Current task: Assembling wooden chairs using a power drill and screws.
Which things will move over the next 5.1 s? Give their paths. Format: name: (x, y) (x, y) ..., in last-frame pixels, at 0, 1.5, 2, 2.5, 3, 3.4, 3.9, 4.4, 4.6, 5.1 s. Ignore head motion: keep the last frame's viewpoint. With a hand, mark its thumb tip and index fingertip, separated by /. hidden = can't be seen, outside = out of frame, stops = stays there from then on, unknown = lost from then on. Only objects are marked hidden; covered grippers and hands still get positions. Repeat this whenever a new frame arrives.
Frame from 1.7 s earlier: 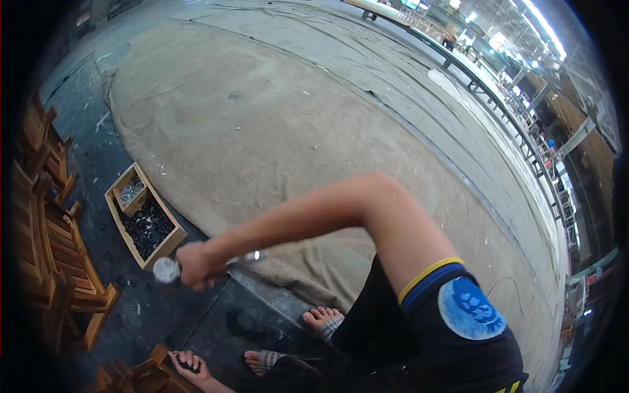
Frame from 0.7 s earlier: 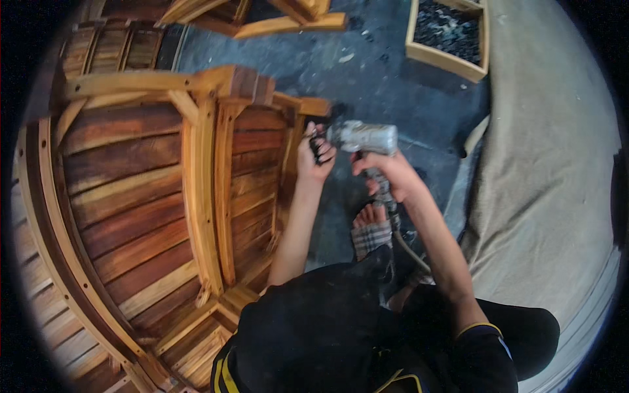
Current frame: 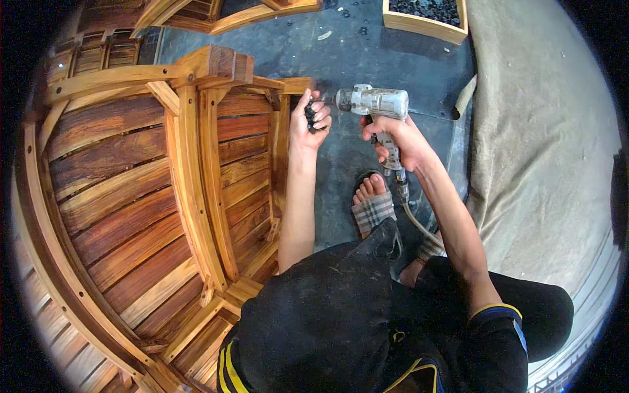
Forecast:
silver pneumatic drill: (379, 105) (395, 105) (401, 104) (400, 105) (400, 105) (392, 109) (389, 111) stops
handful of black plastic foot caps: (312, 116) (316, 126) (325, 121) (325, 124) (303, 124) (299, 122) (300, 123) (306, 123) (309, 122) (315, 121)
left hand: (305, 90)/(314, 95) (311, 100)/(325, 88) (317, 99)/(331, 94) (320, 103)/(329, 103) (294, 103)/(304, 105) (292, 97)/(306, 99) (296, 97)/(310, 100) (301, 96)/(314, 98) (305, 97)/(318, 98) (310, 97)/(324, 99)
right hand: (370, 127)/(366, 121) (390, 127)/(381, 123) (398, 123)/(387, 120) (396, 127)/(383, 123) (397, 127)/(383, 122) (386, 135)/(377, 128) (383, 137)/(375, 129) stops

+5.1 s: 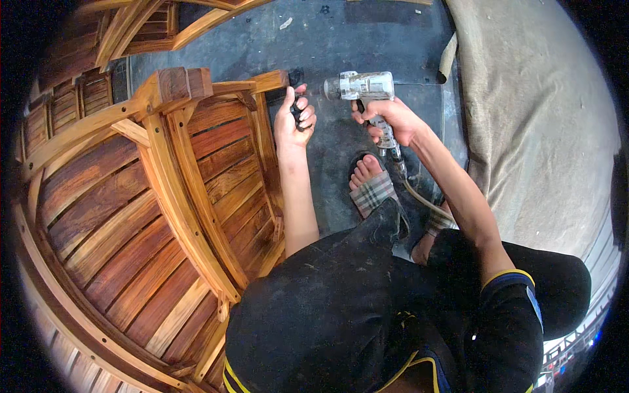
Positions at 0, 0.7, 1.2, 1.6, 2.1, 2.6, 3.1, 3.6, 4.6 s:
silver pneumatic drill: (367, 88) (365, 84) (361, 79) (356, 77) (355, 76) (355, 76) (357, 77) (357, 78) (367, 66)
handful of black plastic foot caps: (296, 112) (294, 112) (294, 106) (296, 106) (295, 107) (292, 115) (288, 143) (288, 127) (306, 158)
left hand: (286, 88)/(301, 87) (292, 86)/(304, 80) (292, 83)/(302, 78) (291, 82)/(297, 78) (292, 84)/(297, 79) (292, 93)/(299, 88) (291, 117)/(301, 108) (292, 103)/(301, 96) (312, 135)/(323, 129)
right hand: (365, 115)/(359, 110) (359, 109)/(354, 104) (354, 103)/(348, 98) (349, 102)/(344, 98) (348, 101)/(342, 96) (347, 99)/(342, 95) (345, 99)/(341, 97) (345, 99)/(342, 97) (358, 90)/(352, 87)

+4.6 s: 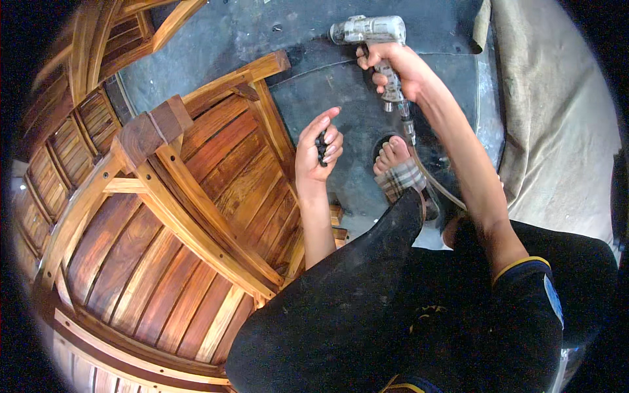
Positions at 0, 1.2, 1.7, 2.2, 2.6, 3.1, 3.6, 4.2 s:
silver pneumatic drill: (375, 32) (393, 31) stops
handful of black plastic foot caps: (321, 147) (311, 148) (318, 162) (325, 172) (327, 173) (328, 162) (311, 134) (316, 124)
black foot cap with screw: hidden hidden hidden hidden hidden hidden (301, 97) (316, 96)
left hand: (323, 120)/(335, 111) (311, 122)/(313, 132) (320, 135)/(328, 127) (326, 146)/(336, 138) (330, 146)/(339, 139) (330, 135)/(342, 128) (295, 104)/(312, 110) (306, 97)/(322, 92)
right hand: (368, 61)/(361, 57) (281, 95)/(286, 75) (277, 75)/(287, 72) (272, 75)/(283, 72) (299, 14)/(298, 14) (277, 34)/(282, 32) (306, 104)/(300, 91) (372, 53)/(382, 30)

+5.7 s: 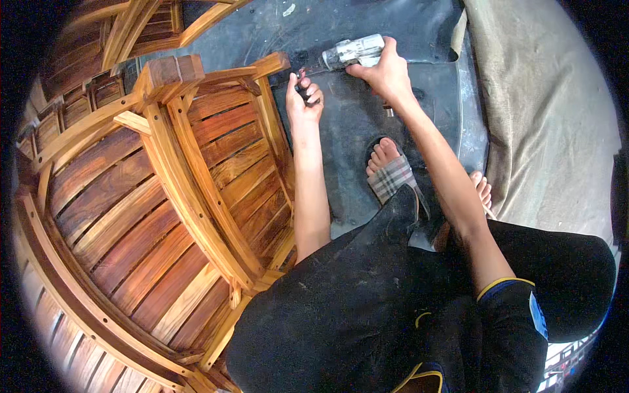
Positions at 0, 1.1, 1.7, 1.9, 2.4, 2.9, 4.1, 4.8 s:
silver pneumatic drill: (359, 51) (359, 56) (348, 39) (349, 37) (341, 37) (345, 34) stops
handful of black plastic foot caps: (304, 93) (306, 91) (299, 77) (300, 77) (294, 80) (330, 156) (331, 150) (329, 151)
black foot cap with screw: (299, 74) (299, 74) (291, 58) (292, 56) (286, 58) (287, 55) stops
left hand: (291, 72)/(302, 73) (289, 73)/(295, 69) (290, 58)/(291, 55) (290, 57)/(292, 55) (287, 60)/(290, 65) (328, 133)/(333, 127) (332, 128)/(336, 124) (332, 130)/(334, 125)
right hand: (355, 67)/(386, 43) (348, 73)/(380, 55) (335, 55)/(370, 39) (336, 53)/(372, 35) (331, 54)/(368, 36) (333, 51)/(365, 38) (343, 45)/(368, 34) (344, 45)/(366, 36)

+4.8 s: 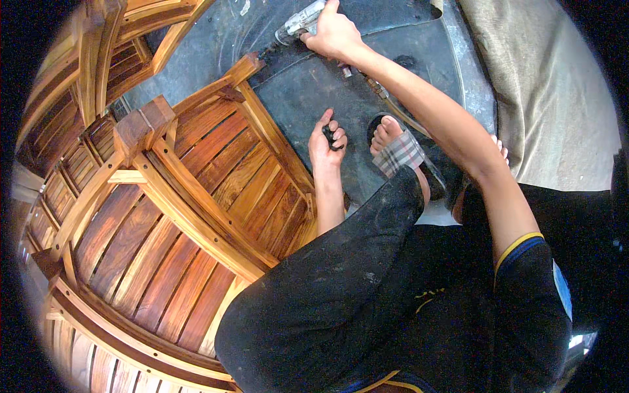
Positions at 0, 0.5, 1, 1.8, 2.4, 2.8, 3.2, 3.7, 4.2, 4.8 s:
silver pneumatic drill: (305, 20) (304, 23) (302, 24) (302, 23) (302, 23) (297, 26) (301, 23) (331, 33) (395, 2) (386, 54)
handful of black plastic foot caps: (330, 138) (327, 140) (324, 143) (333, 143) (336, 143) (336, 142) (338, 140) (352, 146) (355, 126) (325, 104)
left hand: (327, 116)/(329, 110) (324, 118)/(326, 109) (319, 119)/(328, 111) (328, 121)/(342, 129) (333, 123)/(344, 129) (335, 122)/(346, 128) (334, 120)/(344, 125) (346, 128)/(358, 131) (345, 108)/(359, 107) (310, 81)/(320, 87)
right hand: (313, 30)/(333, 13) (313, 31)/(335, 10) (310, 33)/(332, 10) (309, 30)/(335, 8) (310, 29)/(335, 7) (307, 31)/(332, 8) (305, 29)/(331, 10) (335, 46)/(360, 19) (412, 18)/outside (420, 67)/(415, 44)

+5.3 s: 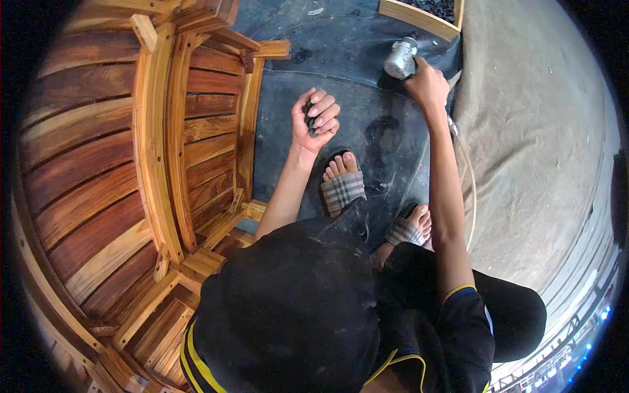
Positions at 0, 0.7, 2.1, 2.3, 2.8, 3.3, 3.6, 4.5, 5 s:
handful of black plastic foot caps: (311, 117) (319, 103) (334, 108) (332, 111) (334, 111) (337, 117) (328, 113) (328, 120) (319, 109)
left hand: (311, 90)/(309, 105) (309, 75)/(312, 84) (326, 88)/(331, 87) (326, 90)/(330, 87) (328, 89)/(337, 89) (338, 92)/(346, 98) (330, 88)/(339, 95) (330, 96)/(338, 103) (320, 84)/(329, 87)
right hand: (413, 77)/(416, 67) (348, 103)/(346, 98) (357, 106)/(351, 97) (356, 108)/(350, 100) (356, 99)/(358, 90) (355, 87)/(360, 81) (345, 94)/(350, 87) (400, 88)/(411, 71) (392, 76)/(395, 73)

